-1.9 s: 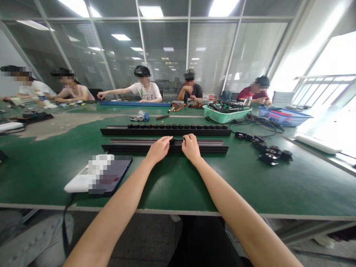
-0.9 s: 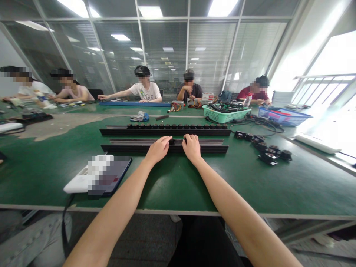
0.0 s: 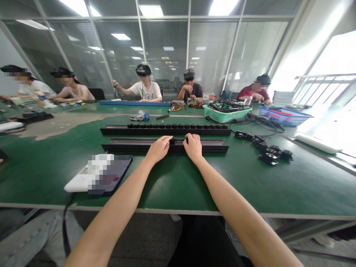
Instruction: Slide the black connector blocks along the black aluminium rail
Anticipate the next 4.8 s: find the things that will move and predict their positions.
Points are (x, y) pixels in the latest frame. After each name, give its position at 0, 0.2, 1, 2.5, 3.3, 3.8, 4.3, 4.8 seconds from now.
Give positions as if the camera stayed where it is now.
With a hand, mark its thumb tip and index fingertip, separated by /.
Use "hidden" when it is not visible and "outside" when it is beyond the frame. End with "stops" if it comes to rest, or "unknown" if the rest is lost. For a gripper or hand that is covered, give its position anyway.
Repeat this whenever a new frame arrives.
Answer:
right hand: (187, 140)/(185, 138) (187, 140)/(185, 138) (188, 140)/(186, 138) (189, 140)/(187, 139) (189, 140)/(191, 138) stops

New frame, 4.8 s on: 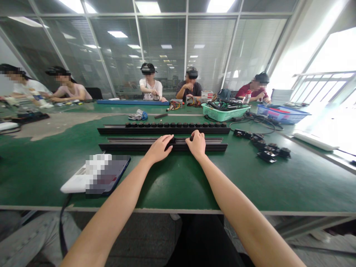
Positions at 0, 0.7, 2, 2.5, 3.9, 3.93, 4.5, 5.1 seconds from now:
black connector block: (192, 138) (193, 138) (194, 139) (196, 138) (198, 138) stops

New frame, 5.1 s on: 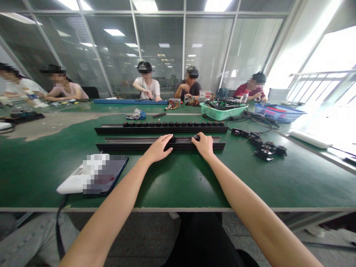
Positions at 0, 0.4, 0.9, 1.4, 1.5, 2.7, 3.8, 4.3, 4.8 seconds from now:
black connector block: (197, 137) (198, 137) (199, 137) (200, 137) (200, 137) (201, 137) (203, 138) stops
right hand: (193, 137)/(196, 137) (194, 138)/(197, 137) (194, 138)/(199, 137) (195, 138)/(199, 137) (195, 138)/(200, 138) (198, 138)/(203, 138) (202, 139)/(206, 136) stops

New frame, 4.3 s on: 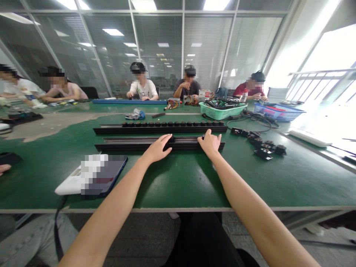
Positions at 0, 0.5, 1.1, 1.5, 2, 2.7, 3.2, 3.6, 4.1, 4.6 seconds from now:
black connector block: (204, 138) (205, 138) (206, 138) (206, 138) (207, 137) (208, 137) (209, 137) (208, 137) (212, 137) (215, 138)
right hand: (202, 138)/(207, 135) (203, 137)/(208, 136) (204, 137)/(209, 136) (205, 137)/(210, 135) (206, 137)/(210, 135) (207, 137)/(212, 135) (206, 137)/(211, 136) (206, 137)/(210, 136) (206, 136)/(212, 137) (208, 137)/(216, 144)

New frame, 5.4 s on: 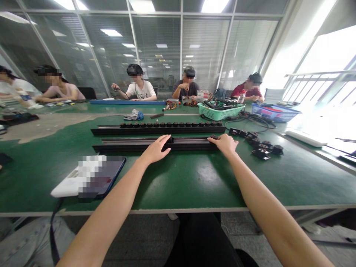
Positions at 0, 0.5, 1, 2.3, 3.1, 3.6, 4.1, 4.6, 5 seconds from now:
black connector block: (217, 138) (219, 138) (220, 138) (222, 138) (226, 138) (227, 137) (237, 139) (251, 147) (253, 149)
right hand: (209, 138)/(217, 143) (212, 138)/(219, 142) (212, 138)/(220, 142) (216, 138)/(222, 138) (221, 138)/(225, 138) (222, 138)/(226, 138) (233, 139)/(242, 138) (252, 140)/(253, 139) (255, 144)/(255, 144)

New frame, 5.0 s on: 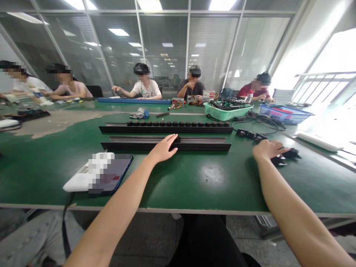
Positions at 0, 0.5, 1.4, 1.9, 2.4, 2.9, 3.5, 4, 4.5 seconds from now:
left hand: (177, 148)/(178, 135) (177, 148)/(178, 135) (173, 143)/(176, 137) stops
right hand: (264, 146)/(265, 146) (245, 135)/(245, 133) (178, 149)/(176, 139) (179, 150)/(177, 140) (180, 148)/(177, 139) (182, 147)/(178, 139) stops

